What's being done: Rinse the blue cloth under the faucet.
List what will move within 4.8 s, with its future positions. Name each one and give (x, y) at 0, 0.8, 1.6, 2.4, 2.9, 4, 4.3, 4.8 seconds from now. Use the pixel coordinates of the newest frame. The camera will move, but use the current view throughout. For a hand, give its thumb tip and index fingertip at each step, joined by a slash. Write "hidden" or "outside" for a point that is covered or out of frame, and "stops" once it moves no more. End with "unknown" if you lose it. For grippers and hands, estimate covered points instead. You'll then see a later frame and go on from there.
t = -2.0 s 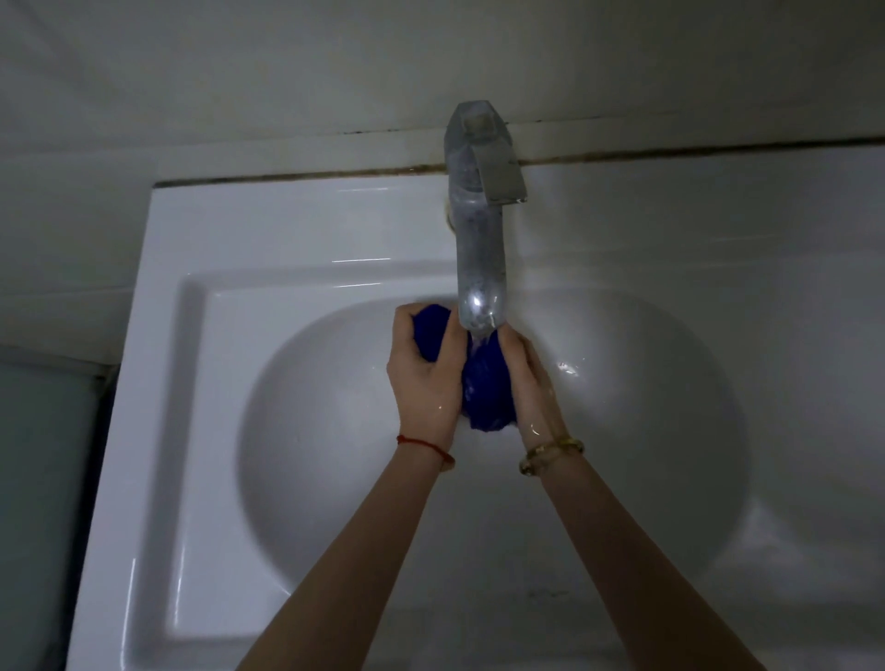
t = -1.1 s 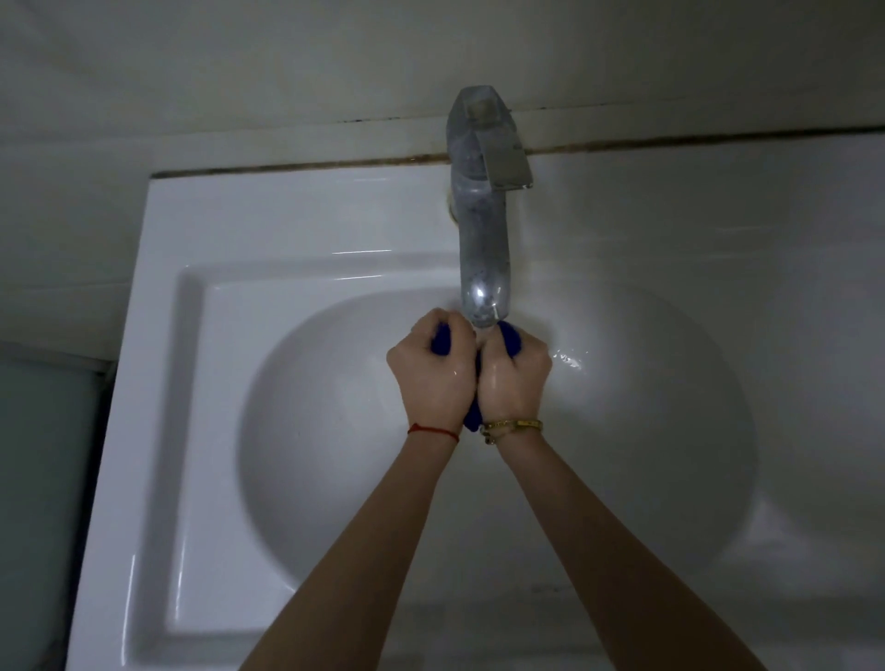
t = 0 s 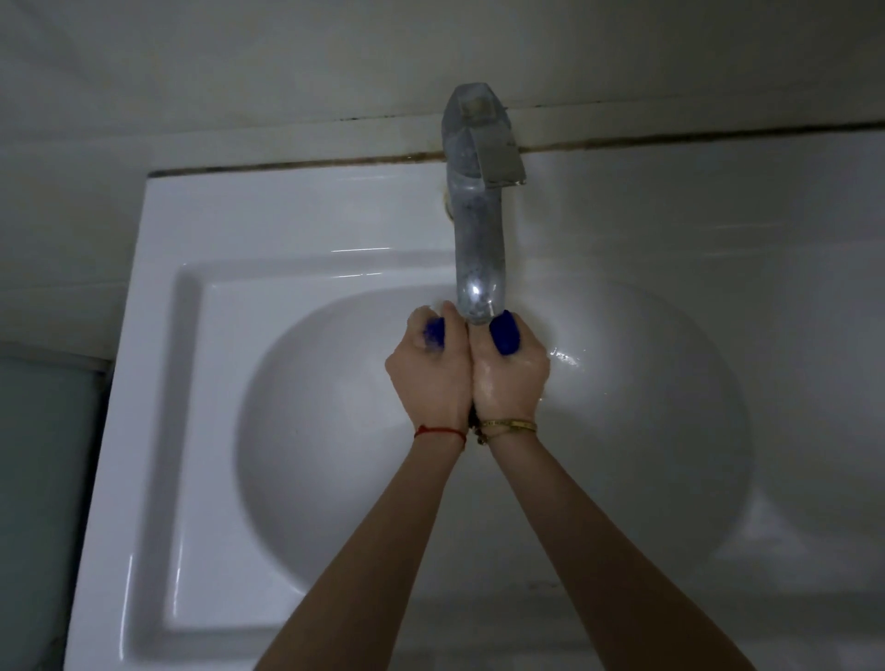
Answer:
blue cloth: (495, 336) (481, 367) (476, 367) (477, 359) (477, 354) (469, 339) (470, 358) (450, 344)
left hand: (446, 313)/(454, 348) (471, 331)/(449, 320) (456, 331)/(449, 361) (475, 318)/(463, 337) (461, 327)/(457, 340) (447, 305)/(449, 339) (415, 290)/(452, 331) (474, 315)/(470, 330)
right hand: (470, 321)/(479, 345) (490, 317)/(477, 338) (481, 322)/(485, 341) (489, 321)/(489, 361) (491, 320)/(491, 351) (493, 329)/(483, 367) (474, 331)/(489, 325) (496, 302)/(463, 344)

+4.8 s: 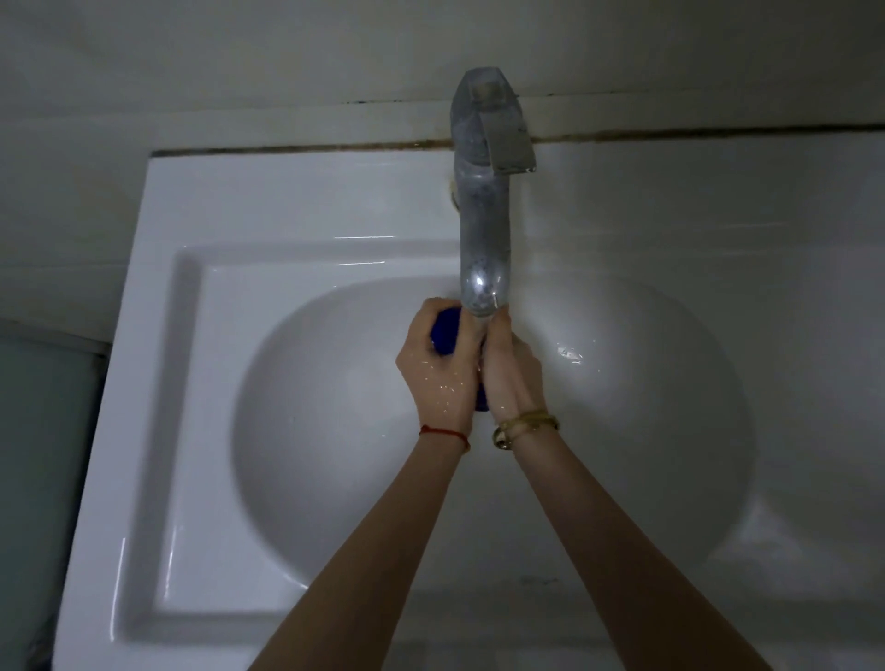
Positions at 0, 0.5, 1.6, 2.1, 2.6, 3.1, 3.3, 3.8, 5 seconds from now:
blue cloth: (451, 336) (442, 326) (445, 325) (481, 346) (444, 323) (445, 316) (443, 317) (488, 354) (479, 388)
left hand: (477, 307)/(472, 323) (451, 315)/(452, 341) (468, 301)/(464, 324) (457, 304)/(447, 283) (463, 297)/(464, 295) (478, 302)/(469, 328) (463, 312)/(461, 333) (474, 315)/(463, 314) (456, 332)/(453, 339)
right hand: (500, 295)/(464, 337) (491, 325)/(485, 361) (491, 314)/(490, 358) (477, 317)/(494, 307) (480, 306)/(476, 352) (497, 316)/(490, 358) (499, 316)/(494, 356) (516, 311)/(507, 306) (507, 340)/(471, 370)

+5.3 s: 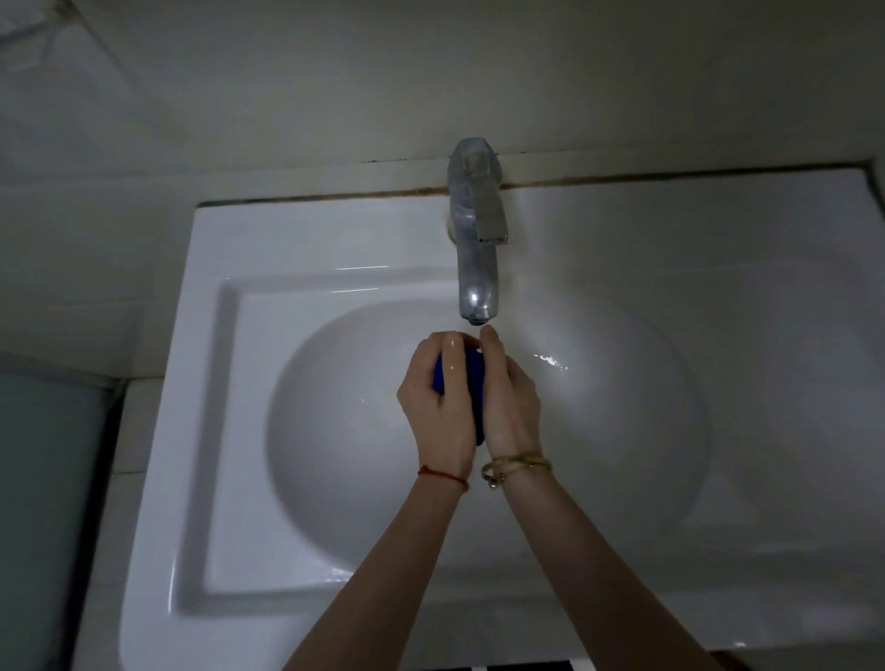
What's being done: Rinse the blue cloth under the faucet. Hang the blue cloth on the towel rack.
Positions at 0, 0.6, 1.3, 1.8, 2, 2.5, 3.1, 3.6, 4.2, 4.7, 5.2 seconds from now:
blue cloth: (473, 380) (436, 373) (430, 376) (400, 379) (394, 388) (257, 508) outside outside hidden hidden hidden
left hand: (455, 338)/(476, 354) (454, 359)/(457, 388) (456, 342)/(449, 377) (421, 362)/(418, 397) (411, 369)/(415, 401) (170, 453)/(207, 492) outside outside unknown
right hand: (486, 328)/(459, 364) (478, 339)/(479, 393) (466, 336)/(450, 392) (447, 360)/(446, 394) (443, 358)/(450, 401) (279, 522)/(272, 445) outside outside unknown

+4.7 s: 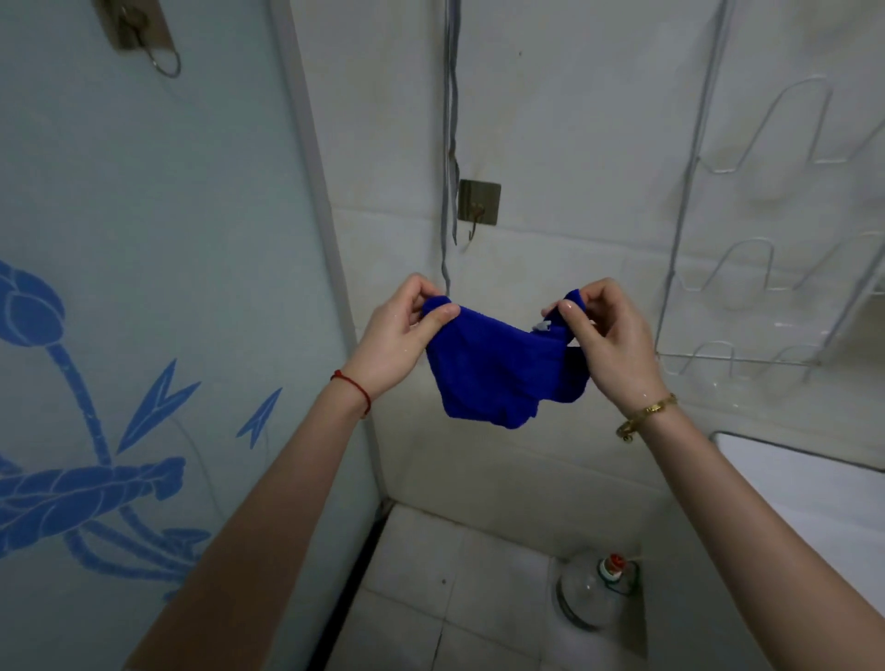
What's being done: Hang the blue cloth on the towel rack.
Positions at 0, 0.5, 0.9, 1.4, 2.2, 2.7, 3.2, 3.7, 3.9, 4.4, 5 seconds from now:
blue cloth: (498, 365) (459, 361) (459, 411) (522, 376) (537, 383) (519, 373) (499, 369) (533, 326) (531, 274) (559, 205) outside
left hand: (454, 305)/(445, 309) (463, 275)/(464, 283) (483, 296)/(484, 302) (506, 280)/(494, 283) (555, 268)/(569, 262) (496, 254)/(550, 220) (449, 278)/(463, 255) (423, 222)/(414, 228) (423, 158)/(415, 164) outside outside
right hand: (565, 301)/(571, 310) (533, 324)/(540, 318) (526, 356)/(545, 365) (576, 283)/(571, 277) (599, 355)/(623, 328) (537, 417)/(554, 389) (610, 372)/(593, 355) (691, 265)/(705, 278) (729, 171)/(752, 212) (799, 36)/outside unknown

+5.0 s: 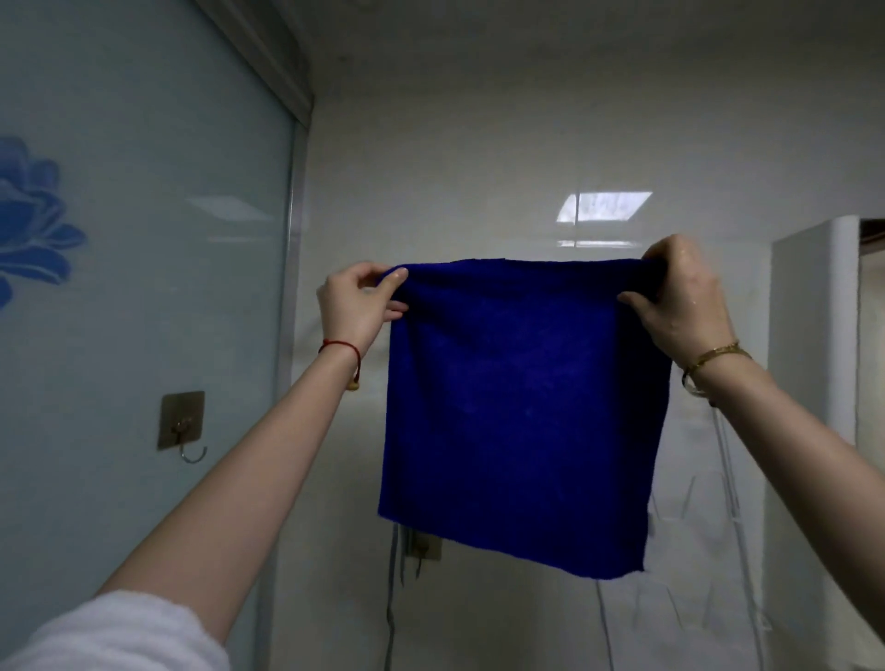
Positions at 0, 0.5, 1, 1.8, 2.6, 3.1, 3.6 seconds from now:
blue cloth: (523, 408) (537, 280) (536, 223) (546, 271) (589, 285) (581, 351) (569, 365)
left hand: (403, 271)/(398, 274) (436, 141)/(426, 139) (441, 102)/(432, 103) (463, 175)/(459, 175) (490, 172)/(482, 170) (467, 272)/(460, 266) (455, 370)/(458, 356)
right hand: (626, 292)/(650, 261) (639, 157)/(671, 128) (639, 96)/(645, 92) (648, 183)/(662, 176) (720, 183)/(730, 174) (697, 293)/(703, 276) (650, 401)/(661, 390)

